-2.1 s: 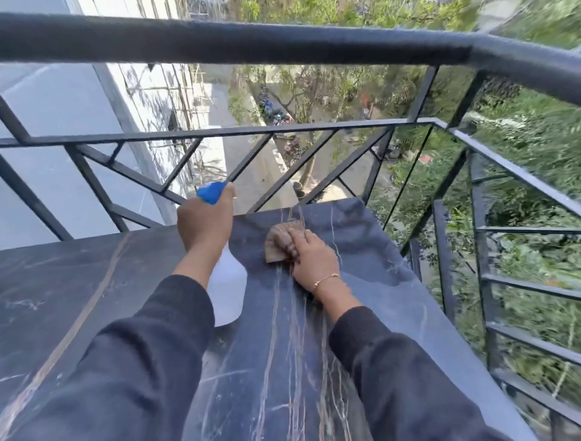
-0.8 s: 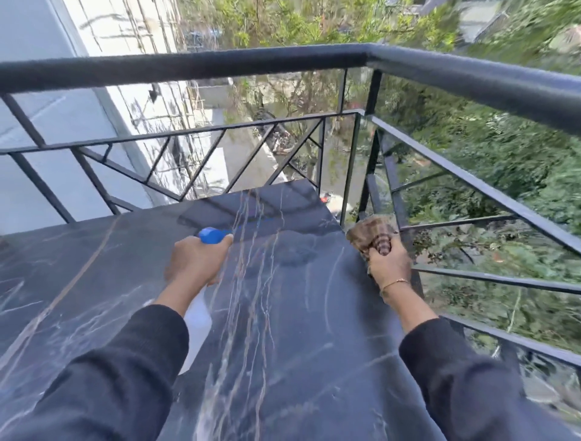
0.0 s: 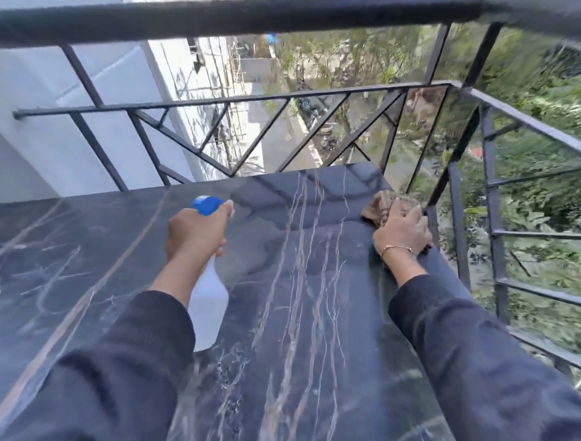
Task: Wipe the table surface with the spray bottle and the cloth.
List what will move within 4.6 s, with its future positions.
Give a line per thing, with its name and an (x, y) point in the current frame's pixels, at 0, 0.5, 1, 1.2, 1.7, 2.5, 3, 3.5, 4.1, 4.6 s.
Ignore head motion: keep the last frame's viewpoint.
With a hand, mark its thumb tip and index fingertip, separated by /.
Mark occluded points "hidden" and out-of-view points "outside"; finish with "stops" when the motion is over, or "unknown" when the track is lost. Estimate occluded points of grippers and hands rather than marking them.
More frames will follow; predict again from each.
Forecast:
white spray bottle with blue nozzle: (207, 282) (208, 285) (210, 284) (214, 283) (210, 283) (326, 344) (264, 368) (230, 370) (217, 375) (207, 377)
brown checked cloth: (390, 210) (246, 241) (403, 229) (385, 231) (244, 258) (486, 284) (481, 281) (426, 267) (309, 277) (396, 278)
left hand: (230, 200)/(225, 217) (233, 198)/(224, 222) (236, 200)/(229, 221) (239, 199)/(234, 219) (240, 199)/(230, 219) (392, 265)/(382, 280) (316, 273)/(296, 305) (273, 264)/(259, 294) (255, 260)/(251, 287) (241, 261)/(235, 282)
right hand: (386, 225)/(397, 199) (257, 268)/(247, 240) (409, 248)/(411, 218) (389, 249)/(394, 218) (263, 268)/(247, 242) (498, 310)/(508, 280) (497, 311)/(505, 282) (425, 295)/(419, 255) (320, 334)/(305, 292) (397, 305)/(395, 262)

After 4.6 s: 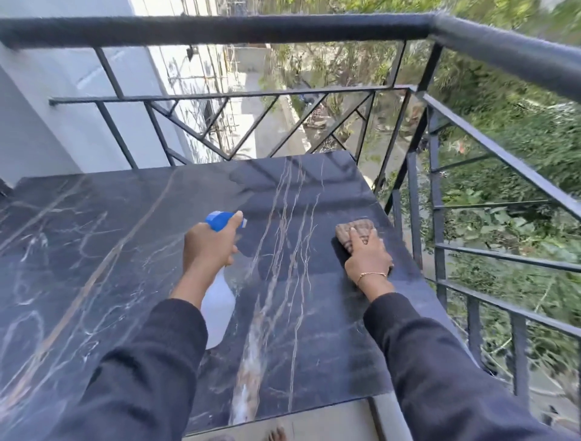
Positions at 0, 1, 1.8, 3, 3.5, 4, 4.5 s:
white spray bottle with blue nozzle: (218, 287) (279, 332) (276, 352) (237, 364) (245, 368) (249, 362) (257, 360)
brown checked cloth: (355, 235) (446, 291) (472, 295) (326, 274) (367, 281) (353, 280) (374, 284)
left hand: (241, 212)/(237, 227) (345, 269)/(325, 277) (324, 268)/(302, 285) (251, 261)/(253, 279) (268, 267)/(263, 292) (274, 266)/(270, 286) (293, 269)/(283, 291)
right hand: (355, 254)/(356, 224) (458, 321)/(459, 285) (471, 322)/(475, 287) (318, 333)/(315, 289) (375, 307)/(355, 277) (350, 308)/(348, 269) (377, 315)/(362, 277)

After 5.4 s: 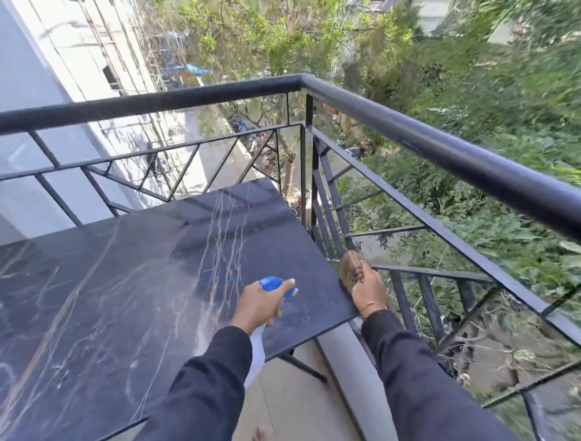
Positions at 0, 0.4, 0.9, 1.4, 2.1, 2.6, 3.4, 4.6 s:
white spray bottle with blue nozzle: (257, 338) (221, 362) (189, 370) (184, 376) (193, 386) (186, 391) (122, 363) (120, 237)
brown checked cloth: (351, 269) (346, 268) (317, 282) (258, 317) (246, 343) (327, 313) (206, 304) (193, 202)
left hand: (293, 280)/(286, 296) (259, 298)/(249, 314) (215, 295)/(206, 313) (203, 298)/(198, 318) (222, 305)/(212, 329) (209, 308)/(207, 324) (134, 266)/(141, 294) (124, 189)/(127, 213)
right hand: (361, 283)/(361, 259) (354, 284)/(355, 259) (304, 296)/(310, 277) (267, 337)/(252, 316) (254, 369)/(240, 343) (327, 336)/(321, 308) (208, 305)/(199, 293) (189, 199)/(194, 195)

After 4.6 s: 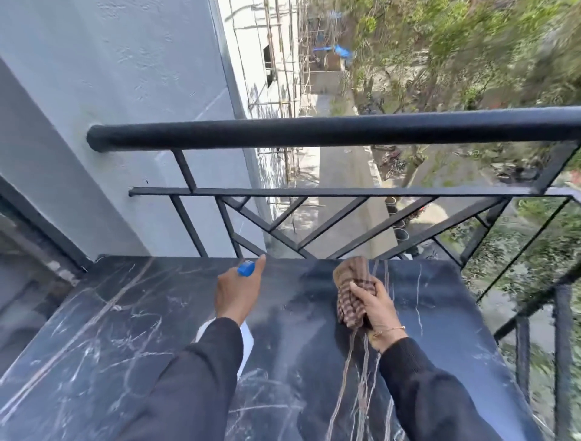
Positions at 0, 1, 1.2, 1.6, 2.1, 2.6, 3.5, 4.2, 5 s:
white spray bottle with blue nozzle: (243, 327) (187, 298) (185, 296) (181, 296) (179, 294) (183, 293) (180, 294) (183, 291) (161, 388)
brown checked cloth: (352, 289) (350, 278) (314, 261) (216, 274) (328, 282) (241, 270) (318, 304) (211, 301) (300, 328)
left hand: (267, 254)/(259, 280) (203, 232)/(198, 256) (197, 231)/(195, 252) (186, 231)/(188, 250) (190, 230)/(188, 251) (193, 229)/(193, 249) (191, 229)/(189, 247) (193, 228)/(192, 241) (213, 321)/(211, 333)
right hand: (348, 284)/(354, 273) (326, 293)/(349, 270) (297, 273)/(314, 250) (216, 292)/(210, 268) (318, 298)/(333, 274) (227, 286)/(233, 259) (313, 321)/(322, 291) (218, 313)/(205, 295) (307, 338)/(293, 312)

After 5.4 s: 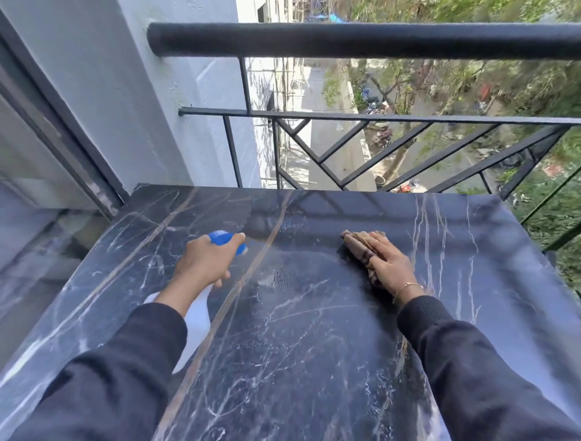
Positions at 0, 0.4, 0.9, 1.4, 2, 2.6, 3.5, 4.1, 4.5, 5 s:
white spray bottle with blue nozzle: (198, 307) (200, 301) (199, 302) (200, 300) (198, 300) (200, 308) (246, 410) outside outside outside
brown checked cloth: (363, 251) (300, 231) (290, 256) (338, 263) (292, 281) (345, 301) (408, 347) (424, 379) (388, 360) (204, 347)
left hand: (240, 230)/(234, 248) (226, 220)/(222, 237) (227, 220)/(226, 236) (223, 217)/(224, 235) (221, 217)/(216, 232) (222, 221)/(221, 241) (304, 314)/(289, 327) (247, 368)/(235, 383) (185, 349)/(185, 365) (169, 327)/(174, 356)
right hand: (371, 260)/(360, 235) (296, 247)/(296, 218) (305, 260)/(284, 249) (327, 281)/(336, 254) (315, 298)/(295, 280) (334, 329)/(345, 292) (428, 368)/(401, 342) (432, 405)/(413, 361) (376, 387)/(382, 337) (207, 373)/(183, 352)

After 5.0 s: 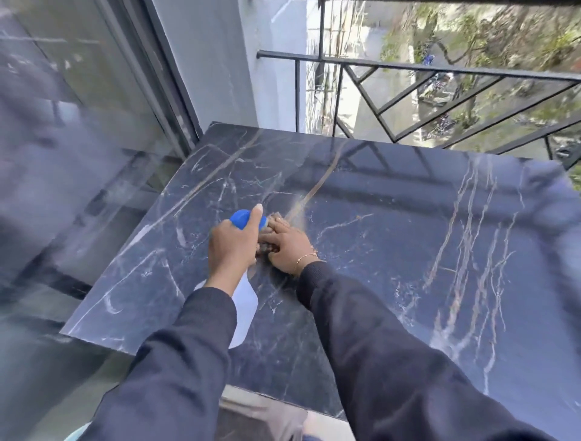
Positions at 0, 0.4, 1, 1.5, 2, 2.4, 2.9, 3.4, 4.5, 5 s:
white spray bottle with blue nozzle: (243, 286) (239, 292) (244, 285) (237, 285) (290, 372) outside outside (223, 411) outside outside
brown checked cloth: (270, 235) (362, 275) (357, 272) (268, 277) (461, 329) (475, 347) (473, 346) (343, 321) (441, 392) (245, 355)
left hand: (257, 202)/(254, 229) (256, 205)/(258, 233) (261, 198)/(264, 224) (256, 198)/(257, 225) (361, 289)/(347, 302) (399, 366)/(365, 370) (313, 348)/(289, 370) (255, 300)/(249, 331) (265, 353)/(259, 379) (172, 349)/(177, 377)
right hand: (271, 252)/(254, 237) (376, 290)/(355, 273) (340, 288)/(352, 254) (284, 296)/(257, 276) (482, 355)/(450, 313) (491, 377)/(462, 327) (476, 377)/(464, 328) (333, 341)/(337, 297) (424, 416)/(434, 366) (241, 404)/(240, 343)

